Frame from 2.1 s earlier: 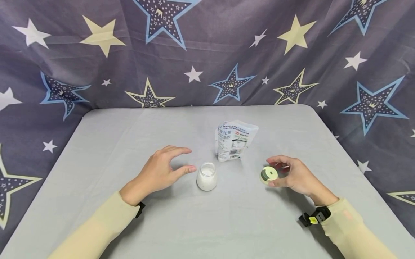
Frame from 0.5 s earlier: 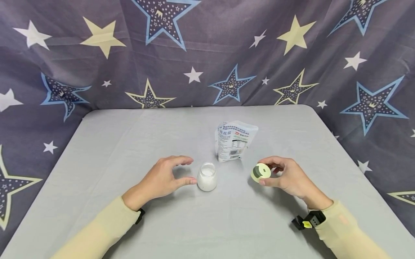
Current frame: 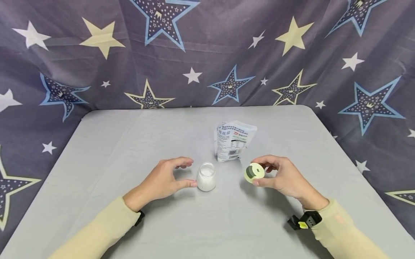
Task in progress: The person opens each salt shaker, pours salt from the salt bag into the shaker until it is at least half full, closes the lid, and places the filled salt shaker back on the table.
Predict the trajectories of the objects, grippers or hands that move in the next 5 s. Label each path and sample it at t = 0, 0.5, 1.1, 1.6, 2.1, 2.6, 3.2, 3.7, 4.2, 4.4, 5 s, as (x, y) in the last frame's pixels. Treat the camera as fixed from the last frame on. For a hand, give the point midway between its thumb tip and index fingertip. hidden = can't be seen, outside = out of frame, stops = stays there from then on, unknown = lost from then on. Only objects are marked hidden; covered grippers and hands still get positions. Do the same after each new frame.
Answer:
light green shaker lid: (254, 172) (248, 172) (242, 171) (235, 170) (228, 169) (221, 166) (212, 165) stops
left hand: (191, 172) (193, 175) (199, 178) (201, 179) (203, 180) stops
right hand: (246, 173) (240, 173) (234, 173) (227, 170) (220, 170) (212, 167) (205, 166) (201, 167) stops

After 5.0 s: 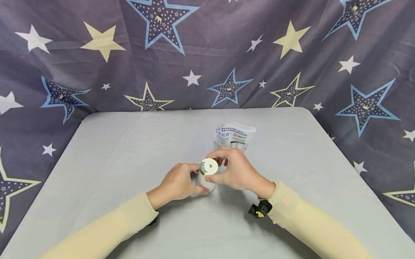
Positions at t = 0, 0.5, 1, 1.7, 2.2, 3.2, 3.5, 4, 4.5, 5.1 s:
light green shaker lid: (209, 168) (214, 167) (220, 167) (222, 168) stops
right hand: (201, 171) (207, 170) (212, 169) (214, 171) stops

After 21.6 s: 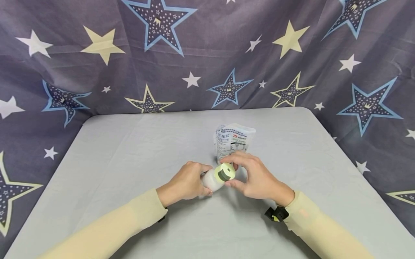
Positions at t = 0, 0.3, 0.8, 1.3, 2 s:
light green shaker lid: (225, 172) (225, 172) (225, 172) (221, 171) (214, 171)

